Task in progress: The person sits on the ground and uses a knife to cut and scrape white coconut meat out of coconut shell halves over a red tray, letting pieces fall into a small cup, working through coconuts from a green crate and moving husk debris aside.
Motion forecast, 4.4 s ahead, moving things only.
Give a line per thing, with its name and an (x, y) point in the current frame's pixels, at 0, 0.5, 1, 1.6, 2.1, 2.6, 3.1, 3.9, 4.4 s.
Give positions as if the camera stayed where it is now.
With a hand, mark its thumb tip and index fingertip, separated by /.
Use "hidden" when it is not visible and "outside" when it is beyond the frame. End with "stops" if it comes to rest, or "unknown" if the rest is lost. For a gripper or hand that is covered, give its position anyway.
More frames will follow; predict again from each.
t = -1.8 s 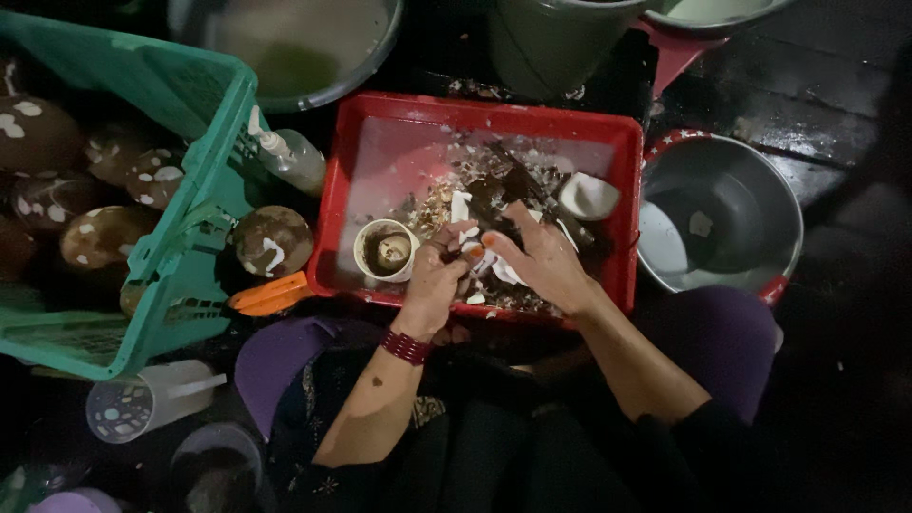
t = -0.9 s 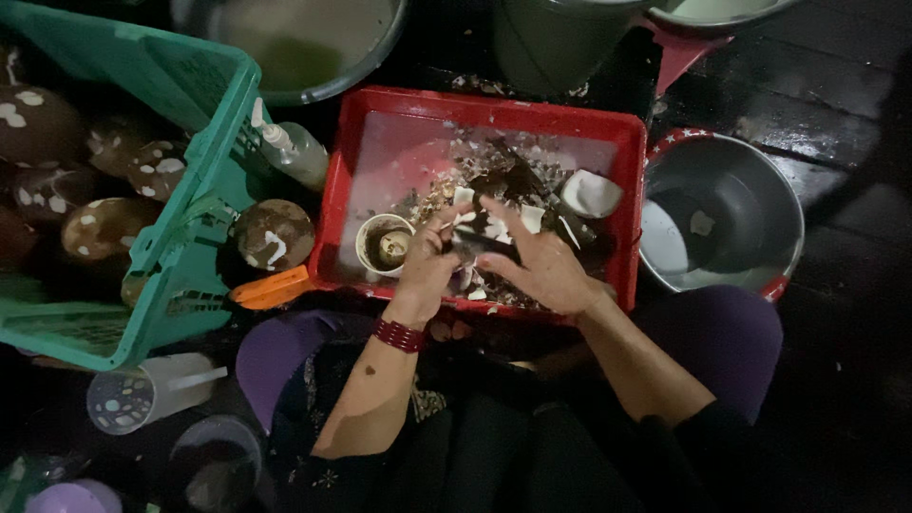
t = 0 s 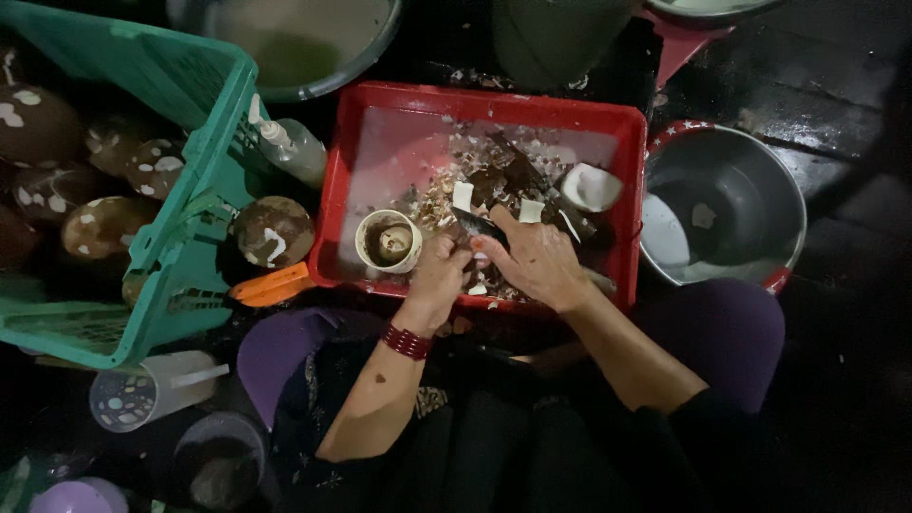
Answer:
dark-bladed knife: (484, 229) (483, 235) (483, 235) (482, 219) (489, 212) (495, 207) (502, 213) (515, 206) (516, 199)
small coconut meat piece: (470, 248) (466, 228) (467, 223) (472, 236) (469, 224) (446, 209) (437, 205) (445, 203) (448, 205)
left hand: (471, 247)/(482, 227) (464, 238)/(477, 210) (462, 241)/(475, 206) (482, 242)/(482, 225) (486, 238)/(474, 199) (458, 224)/(446, 195) (444, 221)/(421, 187) (444, 214)/(435, 192) (446, 217)/(435, 194)
right hand: (474, 242)/(494, 216) (473, 248)/(497, 215) (475, 249)/(496, 219) (487, 230)/(507, 228) (499, 218)/(515, 197) (511, 213)/(508, 217) (518, 217)/(501, 196) (533, 190)/(538, 210) (513, 211)/(521, 176)

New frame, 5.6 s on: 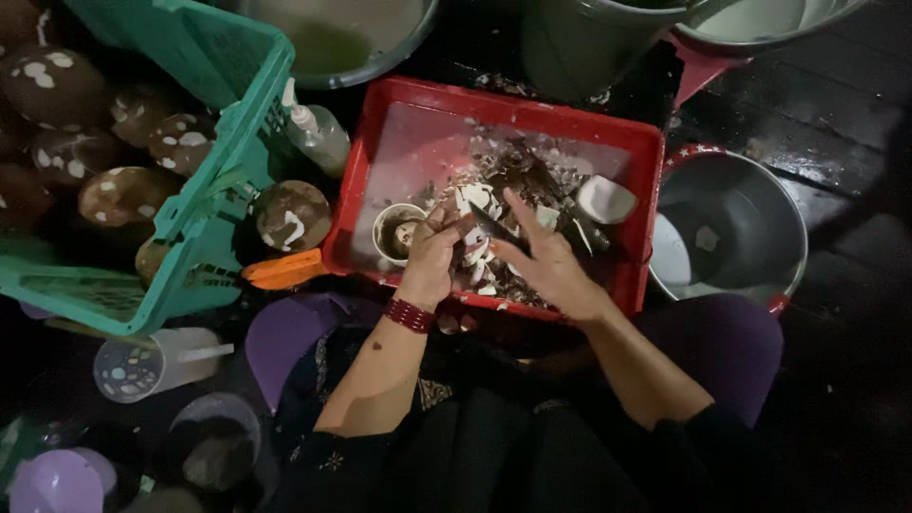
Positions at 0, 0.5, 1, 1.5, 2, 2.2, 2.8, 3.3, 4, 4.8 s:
dark-bladed knife: (496, 228) (494, 228) (492, 224) (491, 225) (492, 220) (501, 206) (489, 233) (512, 202) (545, 188) (598, 200)
small coconut meat piece: (459, 228) (476, 239) (477, 238) (474, 231) (477, 233) (482, 232) (479, 238) (505, 241) (534, 237) (726, 258)
left hand: (470, 222)/(470, 199) (474, 231)/(474, 208) (473, 234)/(471, 216) (473, 236)/(471, 219) (479, 238)/(476, 222) (493, 237)/(488, 224) (468, 241)/(469, 221) (487, 248)/(482, 229) (508, 241)/(501, 223) (515, 260)/(521, 257)
right hand: (492, 243)/(509, 181) (491, 242)/(504, 199) (497, 238)/(511, 210) (491, 241)/(509, 202) (496, 238)/(511, 211) (503, 222)/(511, 208) (488, 250)/(505, 193) (518, 213)/(528, 202) (539, 242)/(554, 209) (587, 229)/(611, 184)

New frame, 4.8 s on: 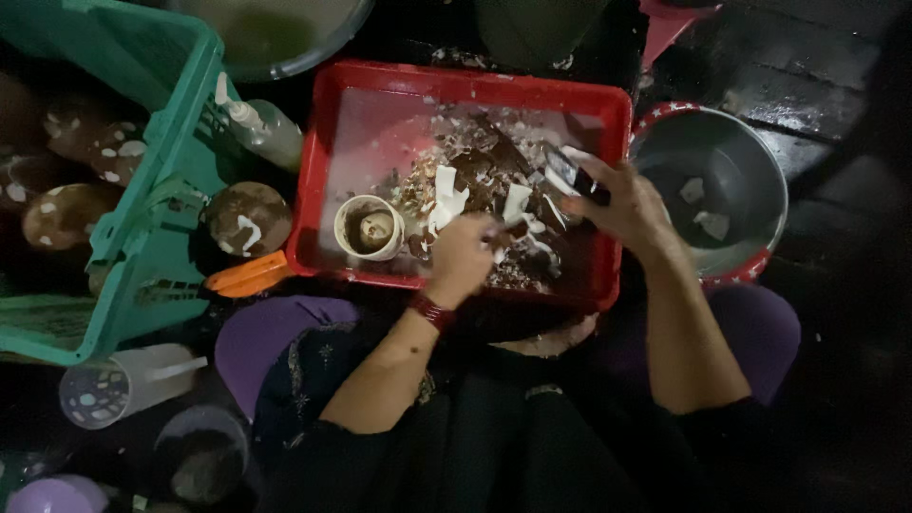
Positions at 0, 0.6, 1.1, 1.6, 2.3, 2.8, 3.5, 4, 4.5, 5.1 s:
dark-bladed knife: (570, 171) (488, 209) (480, 211) (481, 209) (479, 211) (483, 190) (478, 218) (465, 233) (462, 232) (458, 231)
brown-skinned coconut meat piece: (499, 237) (456, 226) (455, 220) (460, 221) (456, 221) (475, 223) (443, 190) (435, 205) (438, 210) (442, 213)
left hand: (493, 241)/(500, 237) (471, 221)/(475, 214) (468, 209)/(482, 204) (461, 213)/(467, 196) (467, 214)/(478, 198) (482, 226)/(481, 205) (439, 201)/(438, 174) (436, 201)/(439, 187) (435, 201)/(439, 190) (443, 211)/(454, 201)
right hand: (561, 203)/(582, 153) (486, 227)/(507, 171) (483, 228)/(503, 184) (484, 224)/(495, 186) (483, 223)/(500, 187) (489, 205)/(498, 205) (481, 233)/(487, 180) (468, 244)/(478, 174) (465, 245)/(475, 182) (459, 245)/(473, 183)

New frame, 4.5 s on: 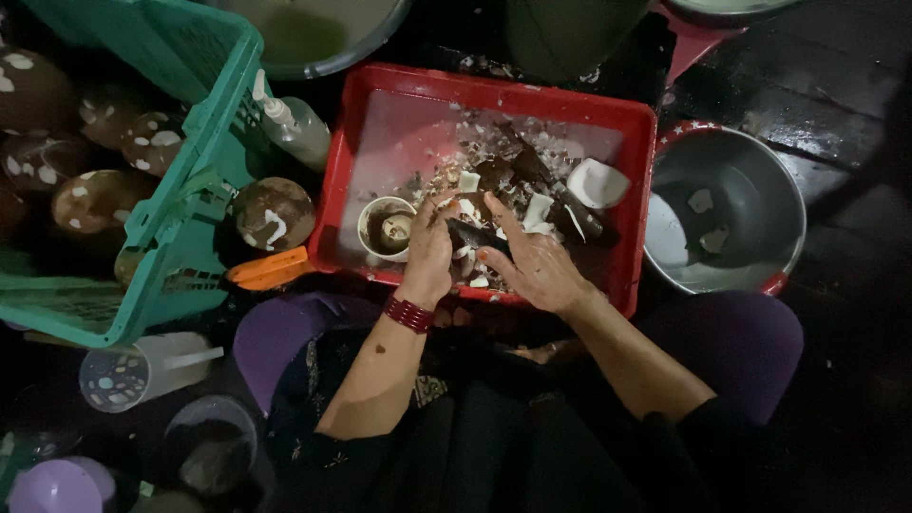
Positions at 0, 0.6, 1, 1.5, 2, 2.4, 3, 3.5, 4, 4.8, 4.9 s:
brown-skinned coconut meat piece: (467, 215) (469, 220) (470, 222) (472, 226) (476, 229) (471, 222) (474, 223) (473, 224) (473, 222) (469, 230) (469, 235)
left hand: (455, 206)/(458, 195) (461, 216)/(472, 207) (464, 208)/(473, 200) (457, 215)/(465, 208) (466, 231)/(473, 217) (453, 226)/(463, 205) (463, 216)/(466, 203) (463, 230)/(474, 211) (449, 224)/(466, 203) (461, 233)/(469, 220) (465, 225)/(472, 222)
right hand: (484, 251)/(497, 189) (478, 251)/(494, 190) (477, 264)/(494, 187) (469, 260)/(490, 200) (475, 250)/(497, 210) (479, 261)/(493, 197) (472, 259)/(493, 201) (479, 251)/(501, 221) (476, 258)/(494, 206) (476, 243)/(495, 218) (478, 239)/(497, 221)

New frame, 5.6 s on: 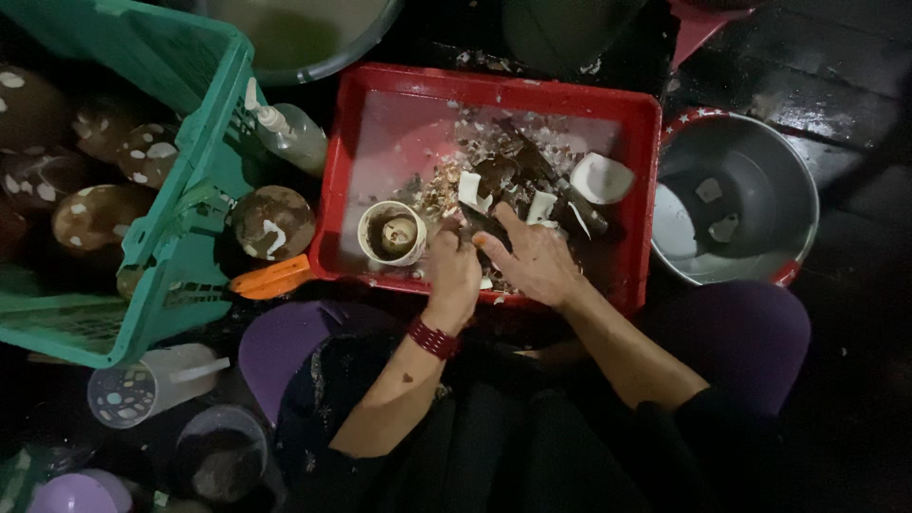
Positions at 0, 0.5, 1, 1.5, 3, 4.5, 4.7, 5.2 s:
dark-bladed knife: (487, 225) (481, 238) (483, 236) (510, 201) (490, 229) (489, 232) (489, 236) (481, 237)
left hand: (463, 224)/(468, 213) (459, 237)/(474, 211) (466, 232)/(479, 219) (456, 214)/(466, 211) (480, 238)/(470, 190) (475, 233)/(476, 196) (469, 231)/(478, 193) (470, 243)/(477, 230)
right hand: (479, 239)/(498, 227) (476, 250)/(496, 221) (476, 249)/(498, 224) (501, 212)/(503, 202) (485, 240)/(498, 201) (484, 246)/(494, 173) (484, 250)/(489, 178) (479, 251)/(494, 196)

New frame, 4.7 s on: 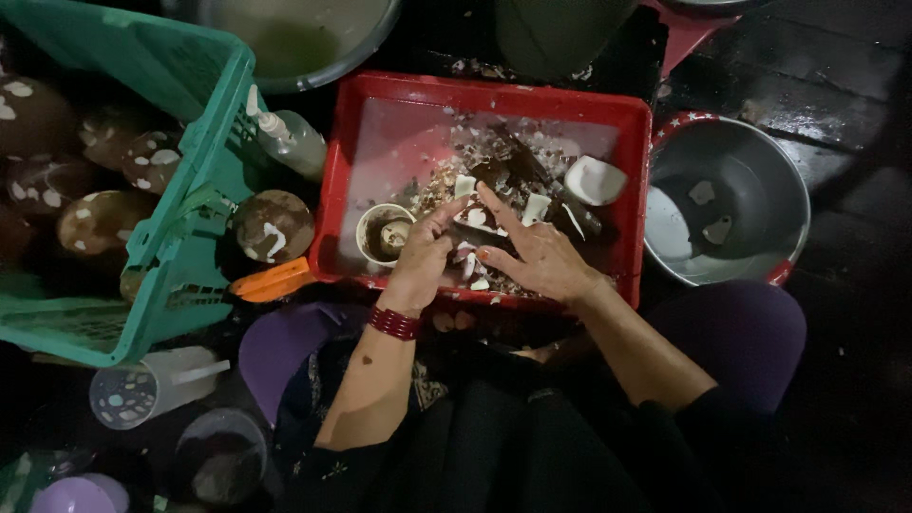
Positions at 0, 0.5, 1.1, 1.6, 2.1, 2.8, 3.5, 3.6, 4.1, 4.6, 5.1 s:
dark-bladed knife: (484, 238) (477, 240) (486, 219) (505, 202) (490, 234) (487, 236) (486, 240) (494, 221) (488, 232) (491, 231) (490, 221)
brown-skinned coconut meat piece: (473, 219) (472, 226) (479, 206) (497, 233) (481, 221) (483, 221) (474, 247) (483, 248) (477, 219) (475, 224) (473, 234)
left hand: (465, 234)/(474, 196) (467, 246)/(474, 233) (480, 236)/(485, 220) (503, 246)/(496, 207) (481, 250)/(484, 210) (475, 244)/(486, 209) (484, 259)/(489, 233) (500, 263)/(509, 248) (470, 243)/(473, 208) (472, 241)/(474, 206) (485, 238)/(481, 218)
right hand: (480, 252)/(484, 181) (475, 253)/(490, 199) (481, 233)/(504, 193) (503, 209)/(514, 211) (484, 250)/(490, 181) (481, 252)/(497, 192) (483, 250)/(504, 223) (487, 233)/(502, 212) (486, 246)/(497, 201) (487, 241)/(504, 223) (485, 238)/(496, 216)

